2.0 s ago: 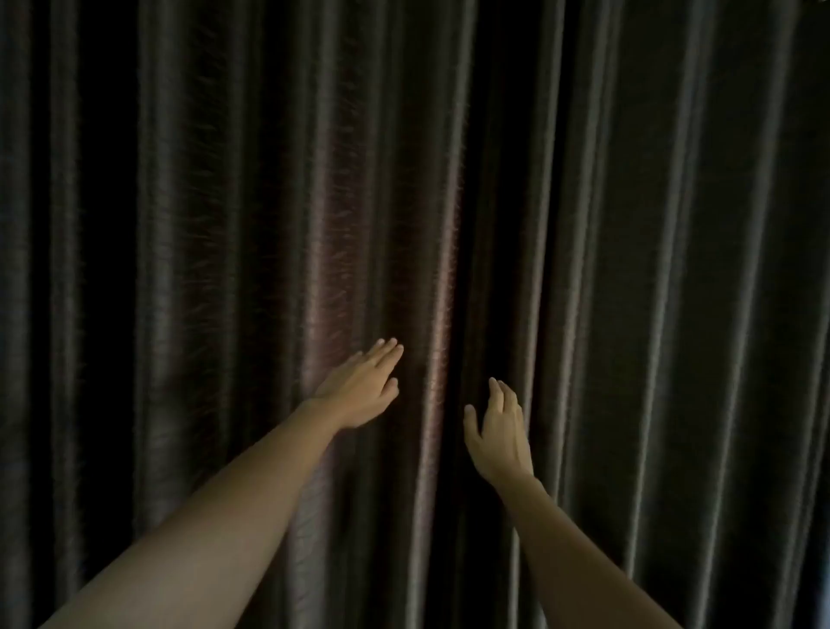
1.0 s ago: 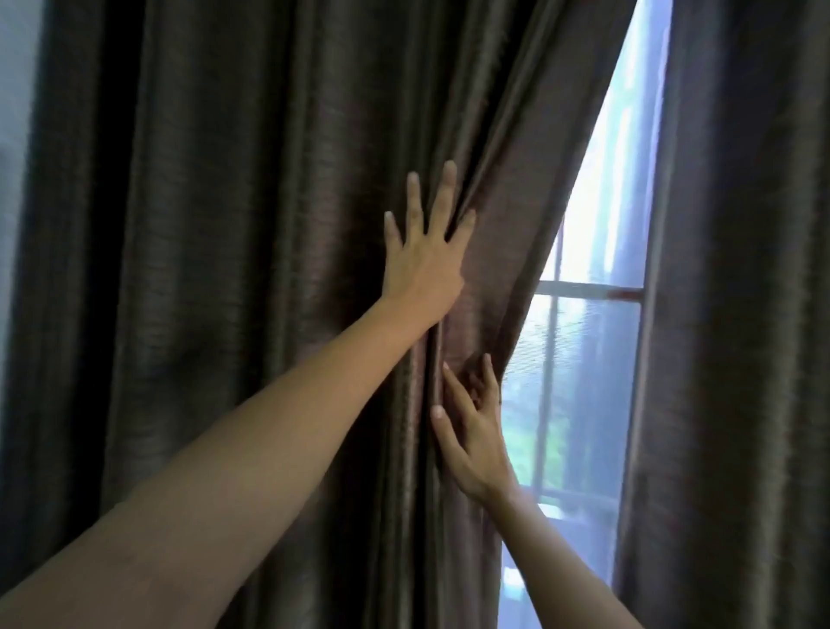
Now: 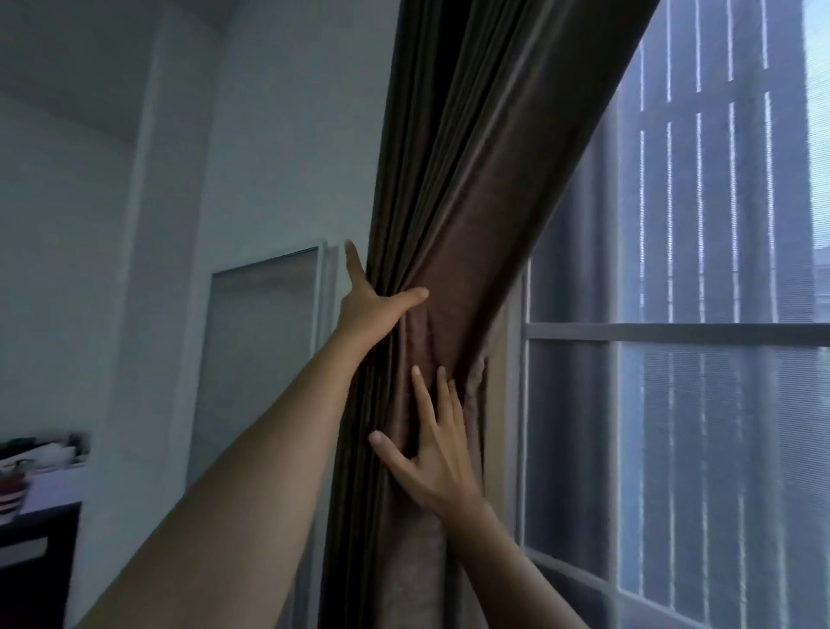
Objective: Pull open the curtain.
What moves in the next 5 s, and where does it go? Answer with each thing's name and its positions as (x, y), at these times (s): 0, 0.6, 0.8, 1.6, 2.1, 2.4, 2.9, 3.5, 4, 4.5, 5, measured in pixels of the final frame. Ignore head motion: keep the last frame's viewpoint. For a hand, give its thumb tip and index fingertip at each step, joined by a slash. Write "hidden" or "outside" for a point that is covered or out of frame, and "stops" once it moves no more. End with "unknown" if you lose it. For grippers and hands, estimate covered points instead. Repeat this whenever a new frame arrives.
brown curtain panel: (434, 285) (429, 300) (454, 323) hidden hidden hidden hidden hidden hidden hidden hidden
left hand: (427, 286)/(353, 241) (390, 312)/(387, 246) (430, 304)/(461, 264) unknown
right hand: (374, 433)/(419, 362) (361, 454)/(383, 402) (416, 480)/(434, 421) unknown

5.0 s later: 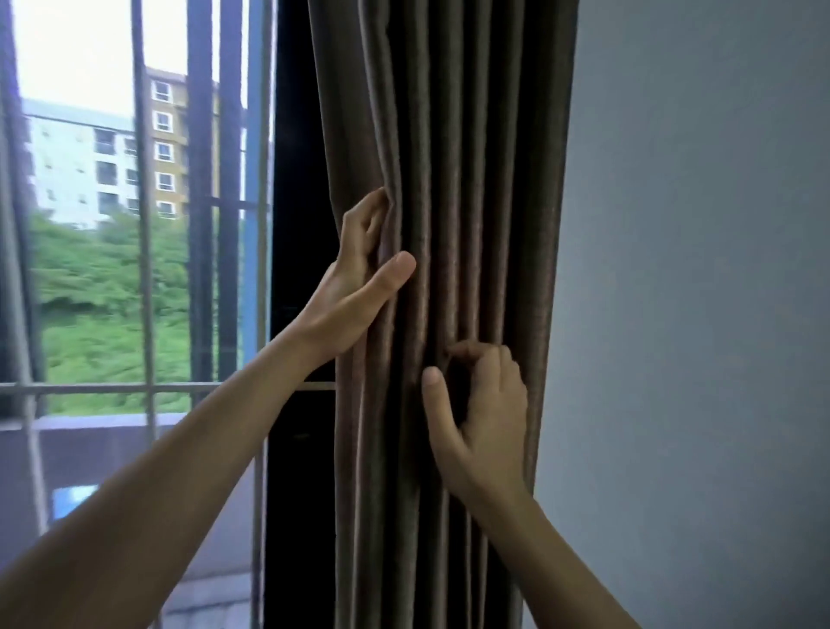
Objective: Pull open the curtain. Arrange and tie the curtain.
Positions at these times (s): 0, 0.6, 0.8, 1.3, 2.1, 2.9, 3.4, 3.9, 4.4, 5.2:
brown curtain panel: (441, 311) (299, 337) (249, 368) (313, 415) (394, 478) (364, 512) (358, 516) (375, 530) (381, 563) (384, 571)
left hand: (421, 253)/(394, 195) (138, 371)/(117, 311) (7, 378)/(149, 369) (221, 497)/(306, 487) (270, 463)/(266, 449) (287, 477)/(291, 477) (256, 486)/(255, 493) (281, 480)/(277, 490) (306, 490)/(293, 506) (307, 492)/(288, 518)
right hand: (434, 369)/(444, 349) (469, 347)/(474, 315) (444, 357)/(410, 323) (388, 525)/(337, 509) (281, 570)/(302, 504) outside/(244, 614) (284, 526)/(313, 458) outside/(282, 610) outside/(332, 601) outside

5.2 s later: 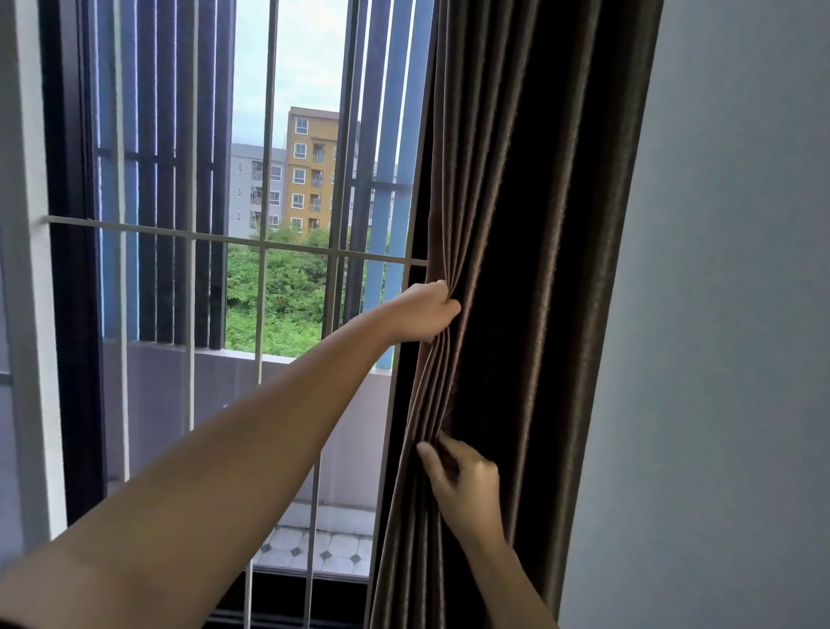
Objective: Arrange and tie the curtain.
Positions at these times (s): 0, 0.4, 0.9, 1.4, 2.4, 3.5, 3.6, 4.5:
brown curtain panel: (519, 311) (519, 314) (517, 313) (520, 320) (476, 318) (488, 306) (483, 297) (490, 293)
left hand: (449, 302)/(437, 311) (458, 316)/(440, 318) (455, 315)/(440, 318) (494, 314)/(457, 325) (466, 319)/(450, 322) (463, 321)/(462, 322) (460, 324)/(465, 322) (477, 318)/(474, 320)
right hand: (418, 446)/(433, 427) (436, 432)/(449, 418) (474, 394)/(475, 376) (421, 453)/(426, 442) (464, 444)/(449, 415) (510, 324)/(499, 315) (518, 314)/(484, 310) (427, 377)/(472, 344)

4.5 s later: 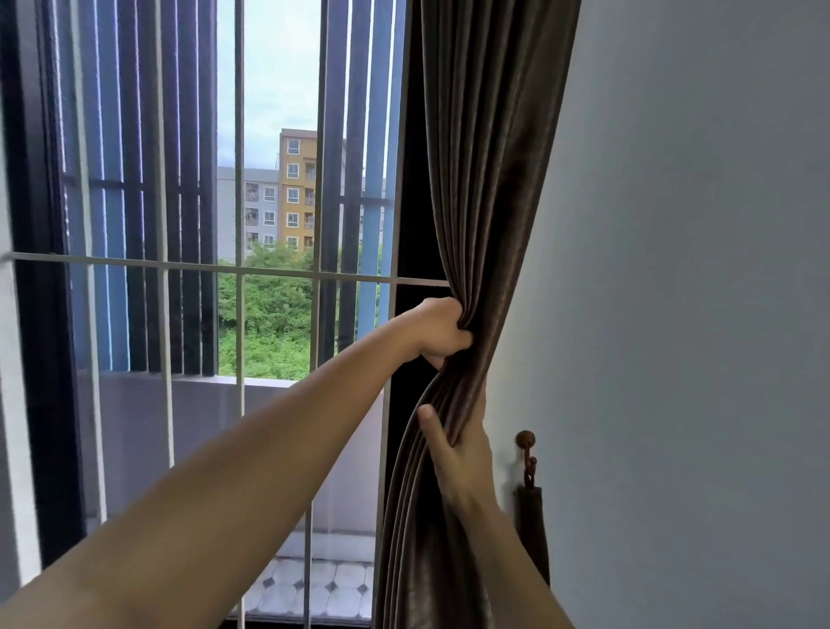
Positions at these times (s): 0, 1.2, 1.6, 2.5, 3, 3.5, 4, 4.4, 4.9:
brown curtain panel: (480, 311) (630, 381) (662, 384) (480, 371) (471, 373) (504, 370) (494, 380) (489, 370) (482, 358)
brown fabric tieback strap: (532, 538) (532, 538) (527, 593) (360, 507) (343, 601) outside (486, 616) (567, 548) (549, 509)
left hand: (468, 338)/(465, 340) (504, 496)/(498, 514) (527, 497)/(524, 503) (418, 480)/(408, 469) (417, 535)/(378, 532) (438, 565)/(431, 577) (544, 529)/(538, 530) (554, 497)/(557, 478) (504, 445)/(495, 445)
right hand: (415, 409)/(464, 367) (596, 456)/(609, 418) (630, 449)/(641, 415) (448, 447)/(482, 387) (435, 408)/(496, 361) (469, 364)/(501, 340) (467, 356)/(502, 337) (464, 359)/(497, 339) (460, 360)/(490, 341)

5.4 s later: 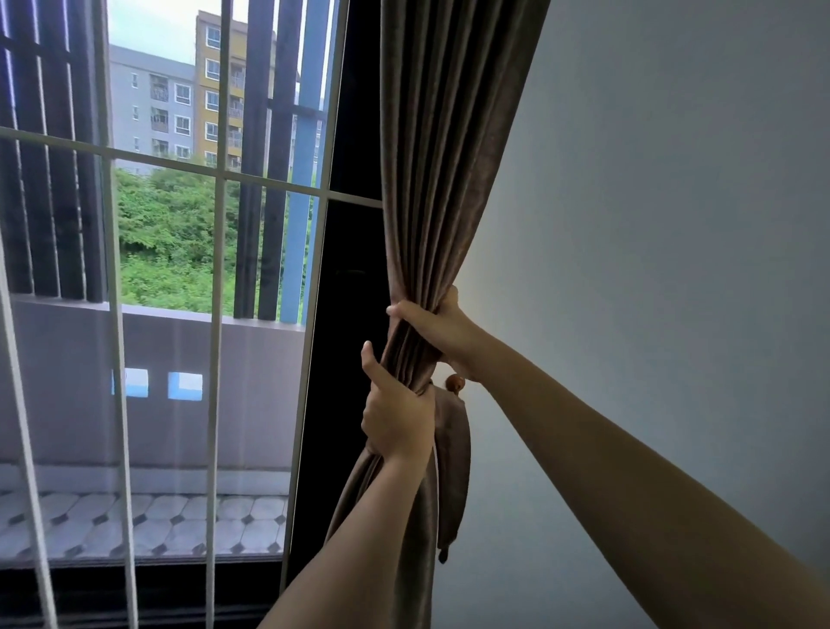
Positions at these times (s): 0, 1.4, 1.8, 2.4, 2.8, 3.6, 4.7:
brown curtain panel: (421, 298) (419, 318) (417, 313) (419, 310) (422, 316) (423, 326) (413, 335)
brown fabric tieback strap: (451, 454) (399, 454) (398, 453) (400, 458) (397, 453) (399, 440) (386, 432)
left hand: (426, 374)/(362, 345) (412, 411)/(422, 396) (397, 406)/(407, 380) (398, 410)/(396, 416) (384, 411)/(388, 423) (379, 395)/(373, 404) (355, 403)/(327, 409)
right hand: (393, 316)/(426, 282) (399, 457)/(400, 402) (404, 456)/(403, 407) (402, 460)/(405, 416) (401, 463)/(404, 397) (391, 432)/(426, 385) (391, 420)/(407, 390)

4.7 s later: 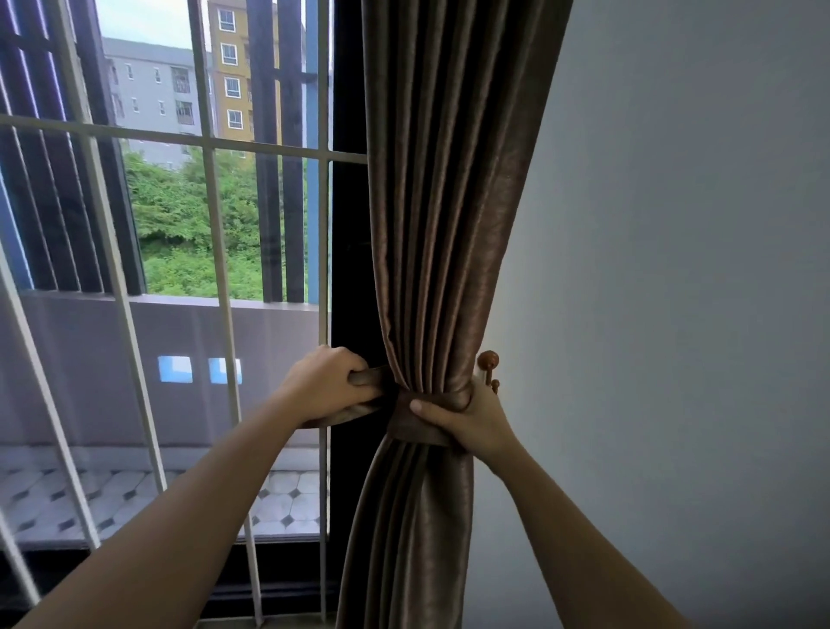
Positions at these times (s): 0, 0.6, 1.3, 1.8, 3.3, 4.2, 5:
brown curtain panel: (434, 311) (427, 354) stops
brown fabric tieback strap: (412, 419) (417, 428) (412, 435) (427, 442) (427, 412) stops
left hand: (378, 388)/(348, 396) (313, 420)/(284, 437) (283, 490)/(252, 516) (470, 524)/(444, 542) (432, 446)/(444, 424) stops
right hand: (416, 407)/(433, 372) (475, 466)/(466, 419) (491, 495)/(459, 431) (478, 452)/(453, 425) (500, 391)/(500, 380) (504, 404)/(515, 386) (496, 389)/(493, 371)

